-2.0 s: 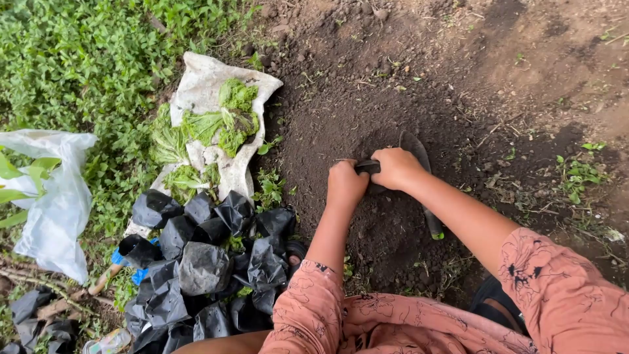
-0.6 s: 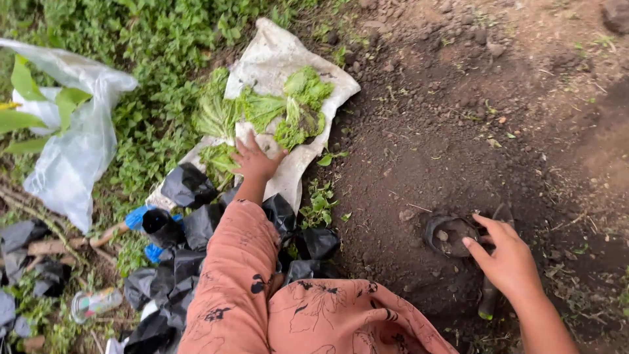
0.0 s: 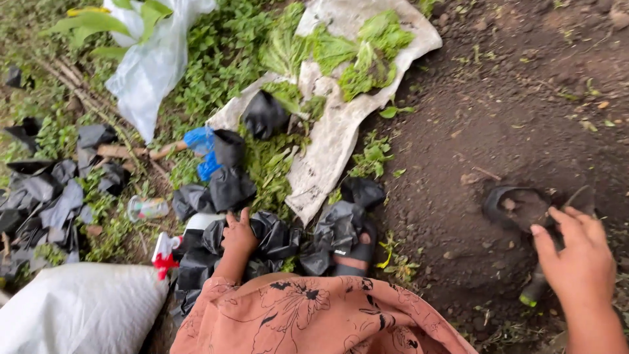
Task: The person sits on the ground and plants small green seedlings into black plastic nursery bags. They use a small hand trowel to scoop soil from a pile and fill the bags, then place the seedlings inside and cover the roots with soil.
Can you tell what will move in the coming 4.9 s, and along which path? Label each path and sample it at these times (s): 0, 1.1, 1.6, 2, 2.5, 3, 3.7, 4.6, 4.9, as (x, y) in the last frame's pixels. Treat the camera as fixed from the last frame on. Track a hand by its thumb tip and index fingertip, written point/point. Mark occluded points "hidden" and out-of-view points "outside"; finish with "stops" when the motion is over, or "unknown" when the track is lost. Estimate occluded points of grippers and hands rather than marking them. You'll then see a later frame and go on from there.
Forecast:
hand trowel with green-accented handle: (555, 246) (555, 246) (555, 246) (555, 246) (555, 246) (555, 246) (555, 246) outside (588, 226)
small green seedling: hidden hidden (338, 187) (402, 187) (556, 176) (516, 176) (502, 185) (498, 212) (489, 215)
black plastic nursery bag: (363, 193) (364, 207) (366, 195) (366, 195) (366, 195) (366, 195) (366, 195) hidden hidden
crumpled black plastic nursery bag: (273, 234) (304, 186) (296, 180) (296, 180) hidden hidden hidden hidden hidden
left hand: (252, 237)/(248, 210) (296, 184)/(284, 163) (336, 185)/(335, 183) (404, 182)/(393, 181) (561, 191)/(530, 174) (513, 180)/(525, 156) (509, 189)/(506, 182) (493, 203)/(498, 203) (477, 206)/(488, 208)
right hand: (538, 232)/(555, 211) (357, 223)/(352, 222) (360, 231)/(356, 214) (396, 210)/(410, 194) (534, 198)/(537, 196) (518, 195)/(525, 188) (502, 194)/(512, 189) (616, 257)/outside (573, 240)/(605, 220)

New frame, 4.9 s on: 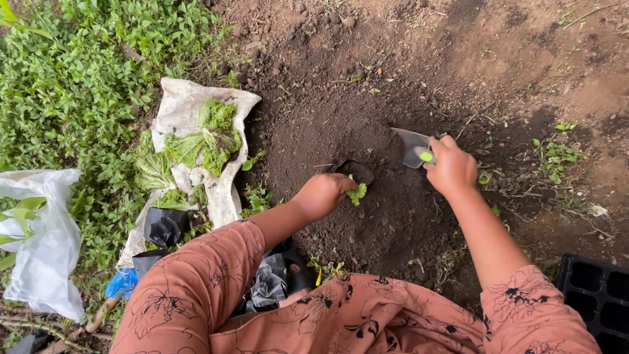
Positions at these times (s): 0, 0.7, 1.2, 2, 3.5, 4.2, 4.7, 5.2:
hand trowel with green-accented handle: (423, 154) (409, 160) (401, 179) (423, 169) (423, 169) (426, 173) (431, 166) (405, 162)
small green seedling: (357, 193) (358, 190) (349, 168) (353, 167) (356, 168) (353, 174) (357, 185) (357, 182)
left hand: (344, 192)/(353, 188) (346, 187)/(355, 182) (349, 163)/(348, 161) (347, 182)/(349, 165) (342, 174)/(341, 167) (355, 183)/(355, 172) (347, 187)/(354, 187) (350, 188)/(350, 183)
right hand: (427, 169)/(432, 142) (421, 176)/(414, 144) (424, 180)/(416, 160) (364, 185)/(370, 164) (367, 171)/(365, 159) (412, 190)/(428, 193) (434, 182)/(440, 174) (412, 174)/(420, 159)

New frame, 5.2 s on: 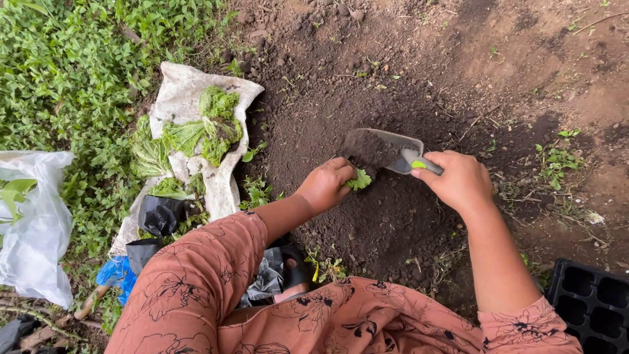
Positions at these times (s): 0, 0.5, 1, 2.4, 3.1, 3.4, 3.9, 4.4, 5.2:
hand trowel with green-accented handle: (411, 160) (412, 183) (411, 165) (426, 170) stops
black plastic nursery bag: (360, 174) (360, 174) (360, 174) (348, 176) (346, 177) (350, 177) (346, 174) (360, 158) (555, 93)
small green seedling: (359, 179) (345, 159) (346, 159) (340, 164) (338, 161) (343, 175) (337, 168) (351, 143) (564, 71)
left hand: (351, 184)/(352, 179) (348, 152)/(340, 157) (344, 177)/(339, 159) (343, 181)/(337, 160) (345, 169)/(341, 157) (340, 179)/(344, 161) (343, 182)/(332, 163) (348, 177)/(332, 154) (233, 236)/(218, 201)
right hand: (416, 173)/(425, 159) (421, 201)/(431, 175) (411, 182)/(425, 168) (356, 174)/(355, 155) (353, 157)/(346, 151) (342, 196)/(350, 156) (342, 192)/(360, 149) (345, 184)/(364, 134) (522, 108)/(568, 83)

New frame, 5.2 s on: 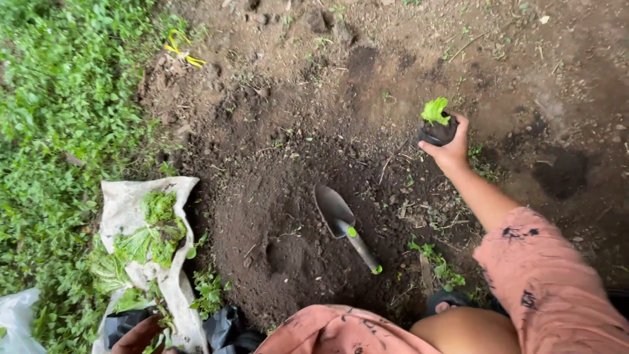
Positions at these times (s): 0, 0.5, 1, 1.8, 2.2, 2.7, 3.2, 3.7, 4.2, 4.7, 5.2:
small green seedling: (435, 111) (429, 120) (431, 121) (438, 123) (431, 125) (435, 124) (444, 130) stops
black plastic nursery bag: (224, 325) (224, 325) (224, 325) (224, 325) (224, 325) (224, 325) (224, 325) (224, 325) (226, 307) (249, 315) (244, 330)
right hand: (420, 144)/(449, 115) (424, 149)/(450, 122) (426, 152)/(449, 125) (432, 131)/(440, 118) (422, 131)/(428, 122) (426, 129)/(430, 124) (455, 161)/(454, 150) (386, 279)/(375, 268) (269, 335)/(262, 323) (253, 325)/(261, 326) outside

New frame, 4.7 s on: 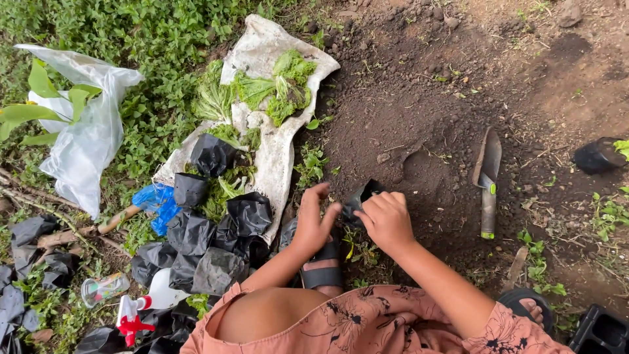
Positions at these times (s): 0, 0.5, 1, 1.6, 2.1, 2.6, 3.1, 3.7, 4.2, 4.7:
hand trowel with green-accented handle: (488, 183) (488, 183) (488, 183) (488, 183) (483, 186) (517, 232) (454, 208) (449, 201) (438, 208) (422, 174)
black plastic nursery bag: (364, 201) (344, 212) (353, 218) (361, 213) (353, 212) (339, 194) (342, 196) (355, 179) (360, 195) (370, 181)
left hand: (339, 206)/(328, 186) (326, 193)/(339, 192) (333, 201)/(348, 196) (348, 193)/(362, 193) (340, 188)/(359, 193) (327, 186)/(350, 180) (328, 178)/(347, 178) (341, 165)/(344, 163) (350, 168)/(357, 178) (361, 157)/(374, 168)
right hand: (357, 212)/(367, 216) (343, 234)/(341, 227) (351, 235)/(337, 233) (357, 227)/(350, 221) (477, 206)/(493, 202) (528, 242)/(535, 239) (459, 220)/(465, 212) (459, 214)/(460, 201) (451, 218)/(451, 207) (437, 185)/(458, 189)

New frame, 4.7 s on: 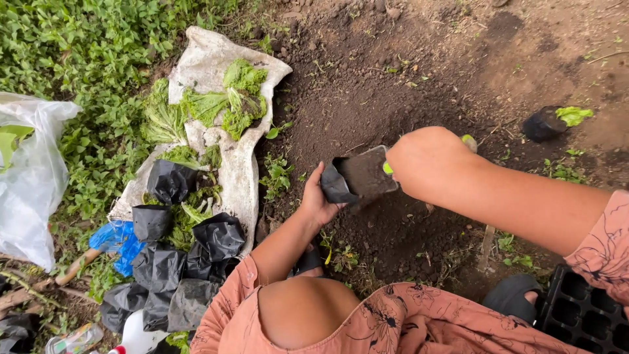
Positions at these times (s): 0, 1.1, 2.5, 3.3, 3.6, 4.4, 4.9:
hand trowel with green-accented handle: (385, 169) (381, 150) (414, 162) (409, 159) stops
black plastic nursery bag: (339, 182) (350, 194) (345, 179) (355, 179) (367, 175) (364, 180) (370, 181)
left hand: (326, 159)/(341, 168) (334, 173)/(351, 175) (330, 161)/(339, 164) (339, 157)/(357, 165) (352, 152)/(369, 157) (354, 184)/(352, 164) (363, 182)/(360, 165)
right hand: (402, 178)/(422, 179) (382, 179)/(391, 163) (425, 169)/(443, 172) (414, 172)/(425, 155) (378, 165)/(384, 156) (369, 178)/(370, 162) (373, 182)/(374, 166)

